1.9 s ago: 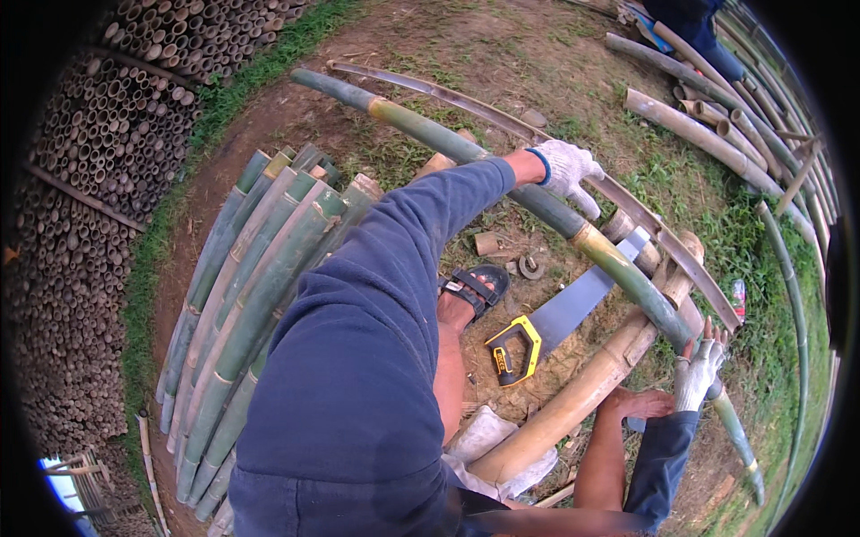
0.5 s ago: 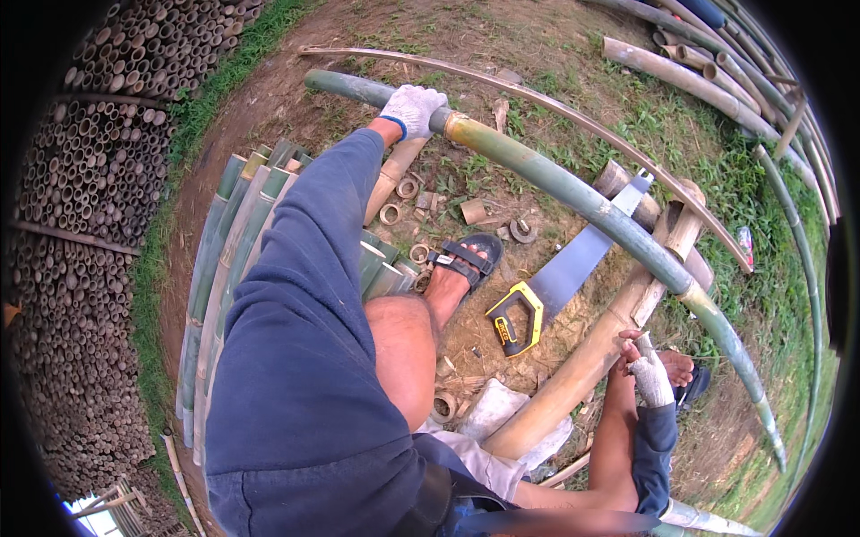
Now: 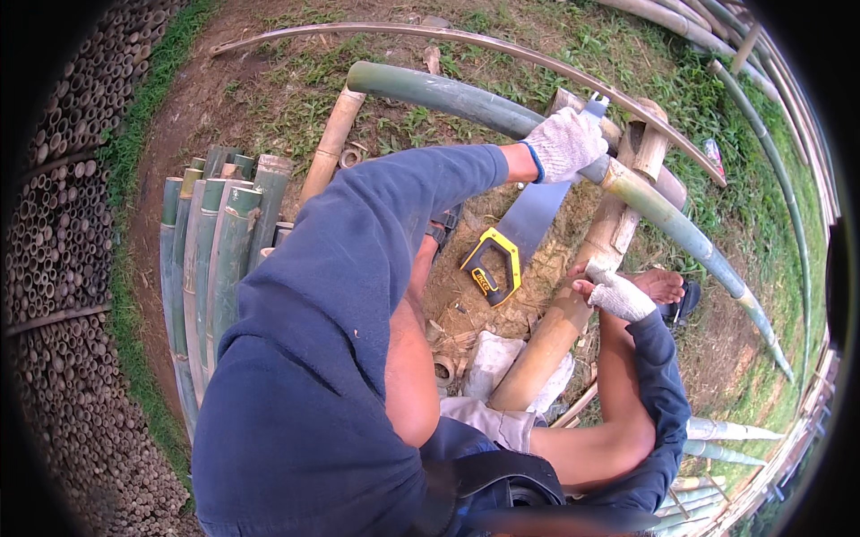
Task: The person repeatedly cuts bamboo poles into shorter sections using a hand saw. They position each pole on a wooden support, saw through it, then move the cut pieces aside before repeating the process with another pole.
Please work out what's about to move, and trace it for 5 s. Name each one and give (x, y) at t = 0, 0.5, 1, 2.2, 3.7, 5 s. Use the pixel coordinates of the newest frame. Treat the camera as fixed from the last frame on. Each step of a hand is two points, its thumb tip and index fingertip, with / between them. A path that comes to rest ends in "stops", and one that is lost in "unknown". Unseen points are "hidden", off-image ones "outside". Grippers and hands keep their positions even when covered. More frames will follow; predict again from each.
long green bamboo pole: (642, 196) (661, 204) (702, 251) (703, 306) (677, 304) (678, 298)
hand saw with yellow and black handle: (527, 222) (527, 222) (527, 222) (523, 300) (538, 382) (520, 394)
left hand: (577, 171)/(588, 145) (474, 127)/(473, 80) (548, 165)/(519, 122) (550, 219)/(520, 167) (538, 222)/(520, 199) (514, 236)/(518, 197)
right hand: (574, 286)/(571, 277) (561, 288)/(558, 273) (515, 312)/(518, 287) (461, 368)/(486, 346) (476, 411)/(514, 395) (473, 417)/(509, 403)

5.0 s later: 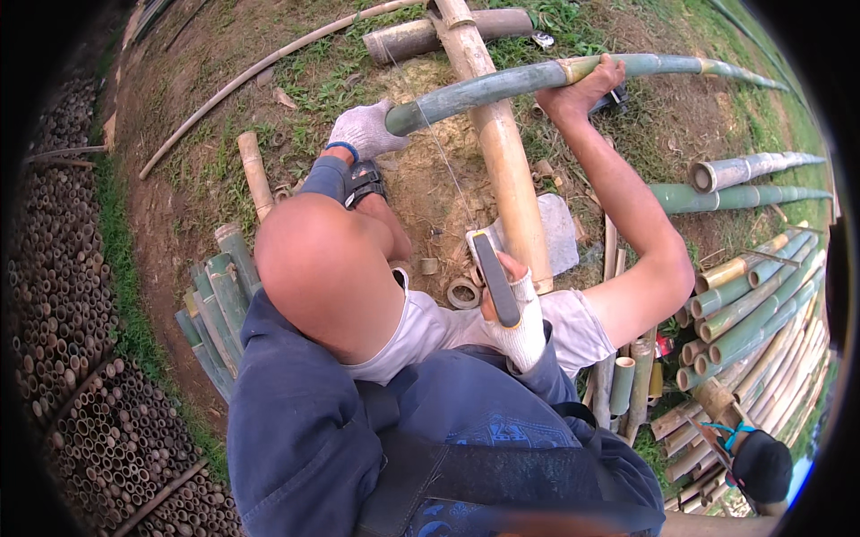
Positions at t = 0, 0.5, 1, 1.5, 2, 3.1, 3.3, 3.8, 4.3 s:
hand saw with yellow and black handle: (470, 222) (439, 142) (429, 118) (447, 166) (460, 224) (445, 196) (451, 215) (457, 224) (436, 154)
right hand: (484, 290)/(495, 250) (456, 222)/(467, 177) (443, 191)/(455, 148) (474, 259)/(482, 215) (505, 325)/(519, 292) (484, 261)/(492, 227) (499, 303)/(507, 269) (501, 316)/(513, 282) (470, 235)/(479, 200)

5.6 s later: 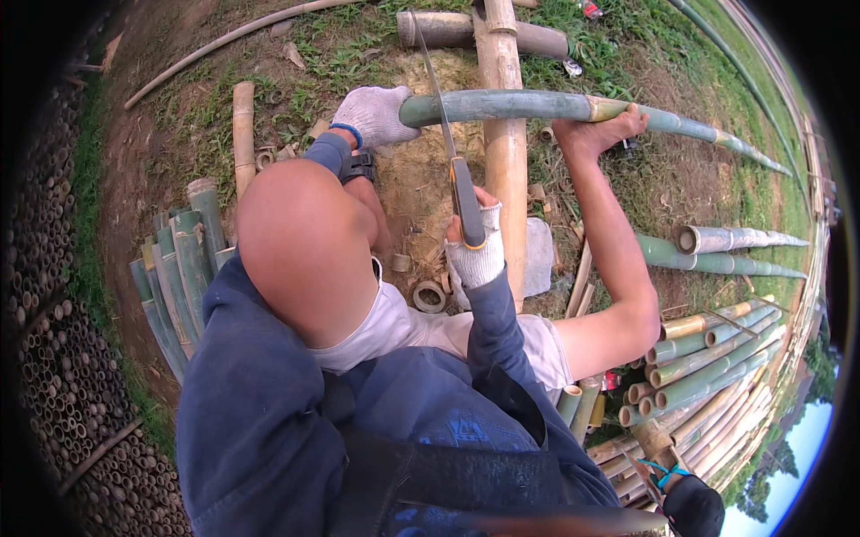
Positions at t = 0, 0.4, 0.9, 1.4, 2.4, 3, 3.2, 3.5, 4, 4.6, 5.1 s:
long green bamboo pole: (598, 109) (598, 111) (597, 110) (593, 108) (596, 107) (597, 101) (597, 101) (612, 100) (613, 94) (627, 110) (586, 96)
hand saw with yellow and black handle: (450, 145) (457, 171) (469, 262) (454, 227) (443, 167) (412, 155) stops
short green bamboo piece: hidden hidden hidden hidden hidden (396, 144) (437, 169) (602, 294) (596, 433) (564, 412) (564, 412)
left hand: (419, 129)/(405, 107) (418, 132)/(406, 109) (417, 131)/(405, 109) (418, 133)/(406, 105) (411, 135)/(402, 109) (413, 144)/(412, 137) (432, 162)/(439, 164) (458, 110)/(464, 79) (455, 115)/(464, 73) (453, 127)/(457, 83) (277, 155)/(262, 117)
right hand: (457, 233)/(474, 202) (462, 248)/(480, 213) (475, 337)/(497, 303) (462, 302)/(485, 264) (448, 236)/(468, 199) (391, 226)/(417, 190) (407, 198)/(428, 173) (589, 310)/(578, 270) (592, 413)/(586, 413) (541, 289)/(550, 291) (566, 209)/(572, 211)

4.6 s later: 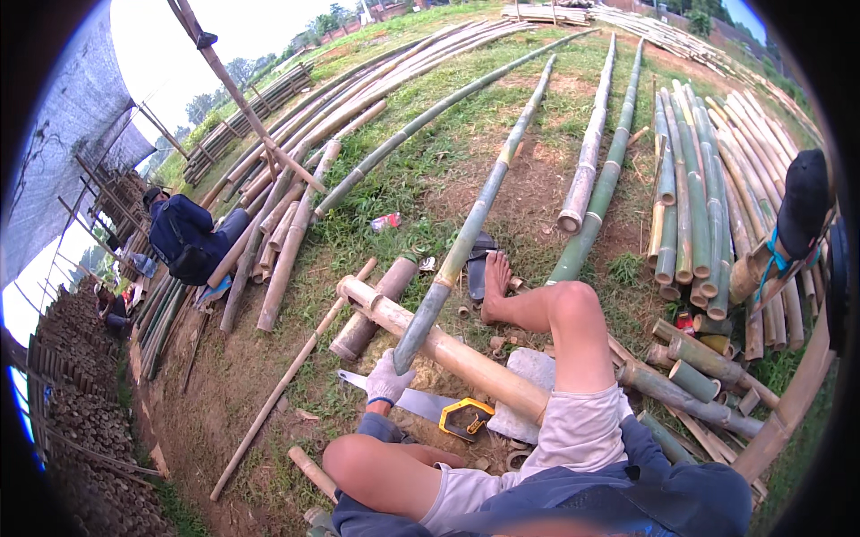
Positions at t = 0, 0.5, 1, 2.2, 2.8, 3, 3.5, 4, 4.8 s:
long green bamboo pole: (468, 239) (445, 270) (428, 299) (371, 326) (358, 351) (363, 350) (369, 342) (370, 335) (349, 346)
tan split bamboo measuring stick: (289, 376) (289, 376) (289, 376) (289, 376) (289, 376) (289, 376) (299, 355) (302, 353) (284, 321)
left hand: (415, 374)/(392, 352) (349, 473)/(320, 458) (376, 395)/(347, 361) (325, 420)/(303, 392) (349, 385)/(338, 372) (326, 368)/(322, 369) (319, 363)/(305, 350) (317, 356)/(306, 346) (290, 328)/(282, 327)
right hand: (581, 370)/(589, 362) (529, 322)/(536, 316) (572, 345)/(571, 345) (591, 272)/(593, 266) (401, 299)/(377, 283) (406, 303)/(383, 283) (406, 305)/(384, 288) (405, 306)/(383, 290) (399, 293)/(373, 281)

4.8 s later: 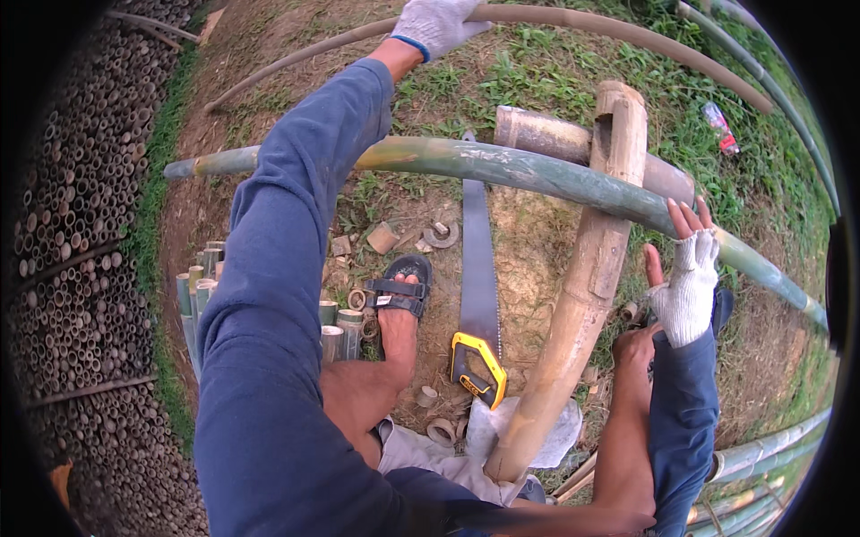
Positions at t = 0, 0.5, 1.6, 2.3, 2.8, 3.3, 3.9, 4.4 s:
long green bamboo pole: (524, 170) (463, 174) (570, 190) (595, 205) (551, 191) (577, 192) (601, 197) (581, 190)
tan split bamboo measuring stick: (490, 13) (392, 98) (496, 154) (496, 158) (373, 142) (351, 152) (332, 164) (321, 165)
hand saw with yellow and black handle: (478, 295) (478, 295) (478, 295) (478, 295) (478, 295) (484, 288) (475, 277) (537, 476)
left hand: (488, 26)/(478, 11) (581, 154)/(606, 128) (454, 172)/(474, 132) (480, 189)/(495, 144) (347, 178)/(355, 137) (457, 190)/(459, 136) stops
right hand: (657, 247)/(672, 198) (752, 222)/(767, 179) (595, 192)/(592, 152) (633, 208)/(640, 177) (612, 217)/(611, 184) (471, 392)/(467, 369) (448, 378)/(458, 352) outside

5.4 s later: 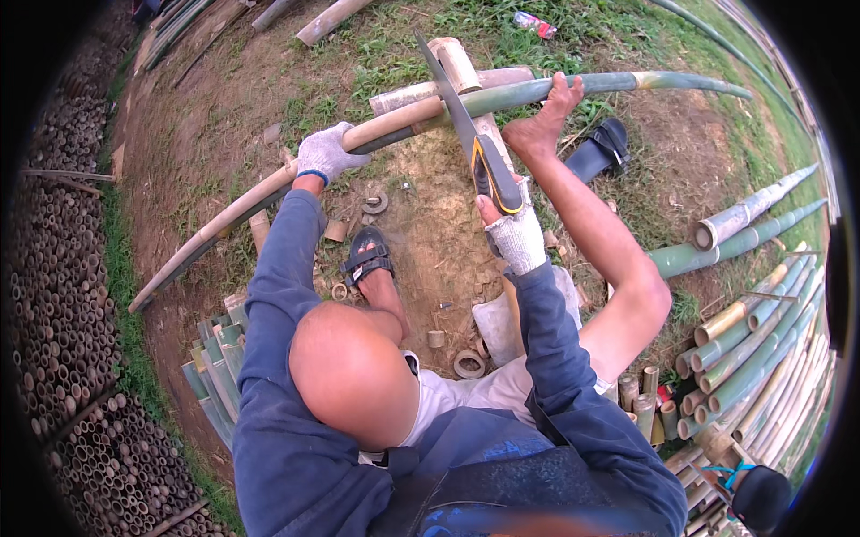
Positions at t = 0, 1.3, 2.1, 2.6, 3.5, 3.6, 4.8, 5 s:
long green bamboo pole: (437, 118) (395, 128) (416, 127) (432, 113) stops
tan split bamboo measuring stick: (279, 180) (265, 179) (257, 196) stops
hand saw with yellow and black handle: (468, 134) (464, 109) (498, 208) (485, 191) (457, 127) stops
left hand: (369, 161)/(354, 136) (373, 139)/(355, 126) (398, 153)/(387, 134) (396, 145)/(382, 127) stops
right hand: (477, 206)/(492, 179) (482, 172)/(493, 153) (524, 295)/(538, 261) (505, 262)/(513, 227) (471, 180)/(480, 149) (470, 182)/(479, 151) (472, 184)/(482, 150) (465, 179)/(469, 147)

